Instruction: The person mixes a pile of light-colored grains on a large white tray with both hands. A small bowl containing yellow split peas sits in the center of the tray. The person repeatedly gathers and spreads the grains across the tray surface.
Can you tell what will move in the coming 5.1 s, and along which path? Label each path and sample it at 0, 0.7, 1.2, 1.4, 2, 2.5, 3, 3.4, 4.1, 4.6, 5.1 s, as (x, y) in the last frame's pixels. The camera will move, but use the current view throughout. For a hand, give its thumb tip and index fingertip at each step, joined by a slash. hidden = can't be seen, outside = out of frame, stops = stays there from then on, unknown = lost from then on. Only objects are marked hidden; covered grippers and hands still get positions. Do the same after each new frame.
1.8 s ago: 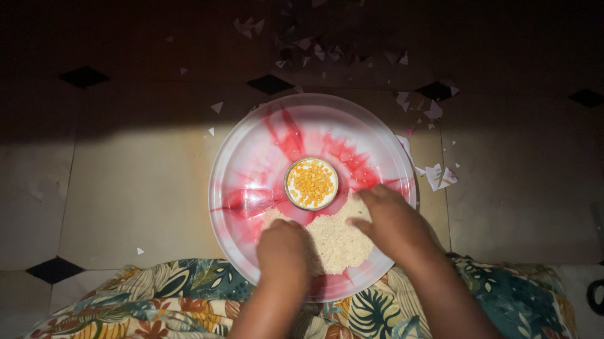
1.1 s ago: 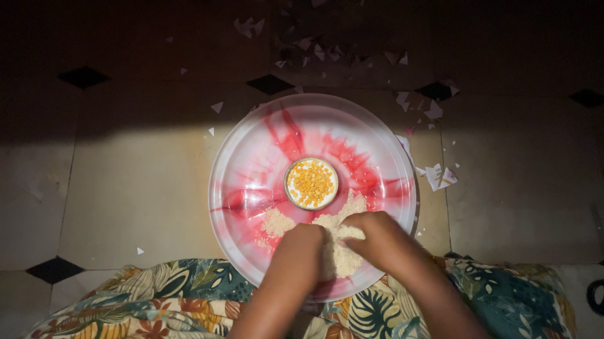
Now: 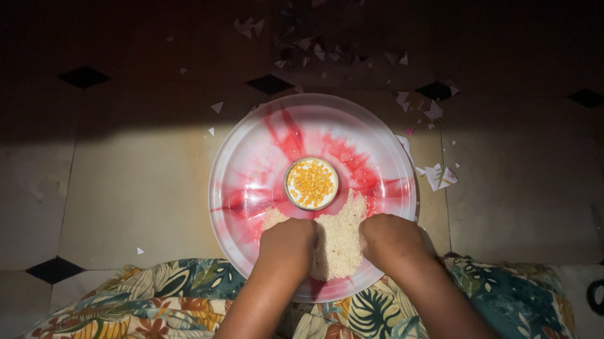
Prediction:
left hand: (309, 242)/(312, 241) (301, 241)/(303, 241) (302, 247)/(303, 246) (305, 248)/(305, 248) (313, 224)/(305, 218) (304, 194)/(301, 190) (277, 211)/(272, 213) (326, 276)/(317, 255) (289, 232)/(287, 233) (311, 265)/(309, 258) (301, 240)/(303, 239)
right hand: (369, 244)/(368, 243) (358, 225)/(369, 223) (359, 234)/(361, 229) (353, 237)/(357, 228) (356, 229)/(356, 226) (351, 189)/(341, 175) (348, 219)/(350, 197) (337, 267)/(336, 229) (350, 267)/(348, 216) (346, 235)/(343, 218) (347, 252)/(342, 248)

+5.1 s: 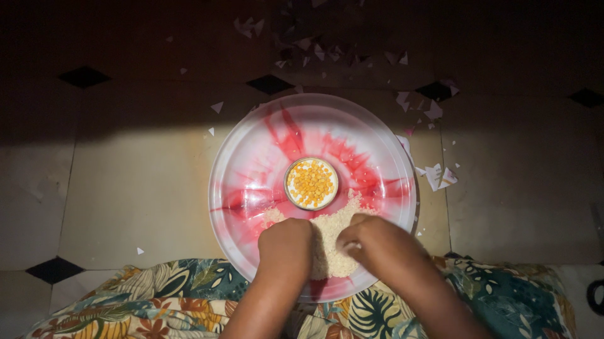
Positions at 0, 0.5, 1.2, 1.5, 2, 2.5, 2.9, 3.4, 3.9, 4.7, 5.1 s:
pile of light-colored rice grains: (327, 242) (337, 239) (337, 242) (337, 243) (333, 241) (331, 239) (325, 246) (324, 248) (327, 246) (330, 229) (330, 229)
left hand: (302, 240)/(303, 239) (319, 253)/(320, 249) (323, 261)/(320, 254) (320, 237)/(319, 233) (295, 189)/(287, 180) (314, 279)/(305, 253) (308, 253)/(304, 246) (297, 237)/(302, 232) (300, 241)/(302, 238) (351, 258)/(339, 259) (341, 267)/(337, 268)
right hand: (348, 253)/(342, 248) (353, 249)/(349, 239) (361, 236)/(353, 230) (360, 239)/(359, 235) (370, 195)/(357, 182) (338, 268)/(337, 215) (332, 247)/(329, 226) (338, 247)/(333, 237) (341, 239)/(338, 235) (362, 248)/(361, 245) (360, 266)/(360, 260)

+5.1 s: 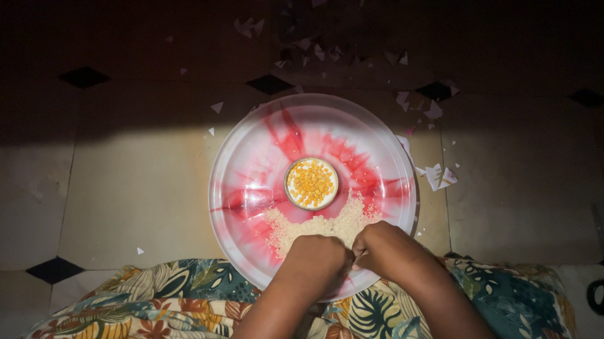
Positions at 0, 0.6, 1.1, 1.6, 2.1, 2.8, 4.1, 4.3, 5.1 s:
pile of light-colored rice grains: (327, 230) (326, 231) (325, 230) (325, 231) (324, 230) (329, 248) (324, 249) stops
left hand: (339, 268)/(335, 269) (338, 270)/(340, 267) (341, 273)/(343, 271) (345, 268)/(346, 263) (364, 262)/(358, 255) (313, 215)/(312, 206) (301, 250)/(300, 246) (294, 243)/(293, 240) (289, 238)/(288, 235)
right hand: (358, 267)/(358, 261) (361, 257)/(360, 256) (363, 250)/(359, 246) (363, 247)/(360, 242) (358, 226)/(357, 221) (338, 193)/(331, 180) (325, 242)/(333, 223) (334, 238)/(332, 223) (335, 247)/(336, 222)

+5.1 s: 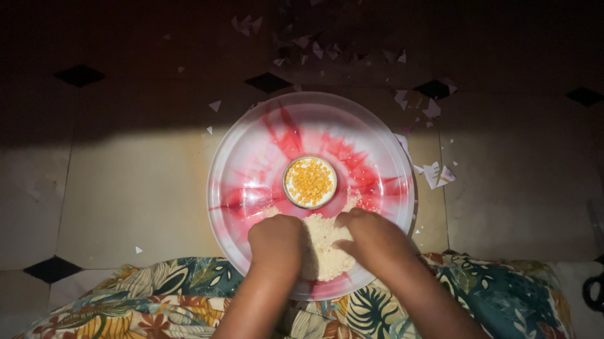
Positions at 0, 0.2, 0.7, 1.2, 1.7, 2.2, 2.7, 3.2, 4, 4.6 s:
left hand: (290, 237)/(289, 234) (295, 233)/(295, 231) (290, 237)/(291, 236) (290, 237)/(291, 236) (293, 240)/(292, 236) (305, 253)/(304, 247) (305, 256)/(304, 250) (305, 255)/(304, 248) (306, 254)/(306, 246) (306, 252)/(306, 243)
right hand: (336, 246)/(336, 222) (332, 246)/(329, 238) (335, 239)/(335, 237) (339, 240)/(341, 234) (346, 224)/(348, 199) (332, 261)/(329, 222) (344, 238)/(342, 213) (345, 233)/(343, 213) (345, 232)/(344, 214) (342, 236)/(340, 218)

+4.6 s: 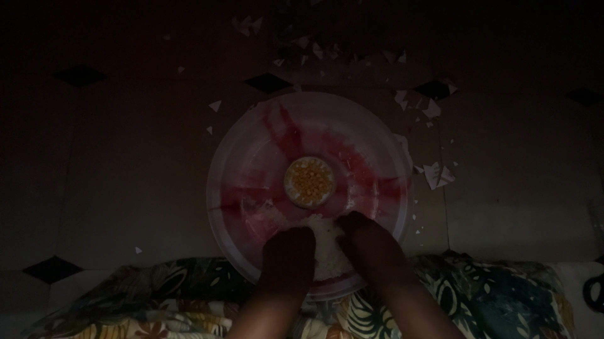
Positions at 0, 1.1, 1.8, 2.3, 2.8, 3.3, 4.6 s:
right hand: (342, 240)/(339, 223) (342, 232)/(344, 228) (344, 232)/(346, 230) (339, 238)/(342, 234) (339, 272)/(336, 224) (350, 240)/(345, 226) (333, 247)/(331, 231)

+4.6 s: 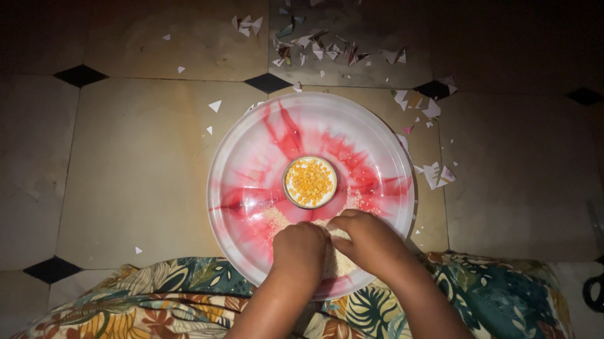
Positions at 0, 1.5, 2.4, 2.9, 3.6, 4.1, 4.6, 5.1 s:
left hand: (312, 247)/(312, 244) (304, 257)/(297, 248) (291, 240)/(293, 238) (292, 238)/(294, 237) (315, 265)/(312, 254) (289, 224)/(291, 222) (308, 280)/(317, 273) (313, 276)/(316, 264)
right hand: (333, 242)/(331, 226) (350, 235)/(344, 218) (351, 244)/(352, 238) (351, 201)/(346, 187) (329, 263)/(331, 225) (356, 237)/(352, 223) (356, 258)/(359, 251) (363, 246)/(363, 247)

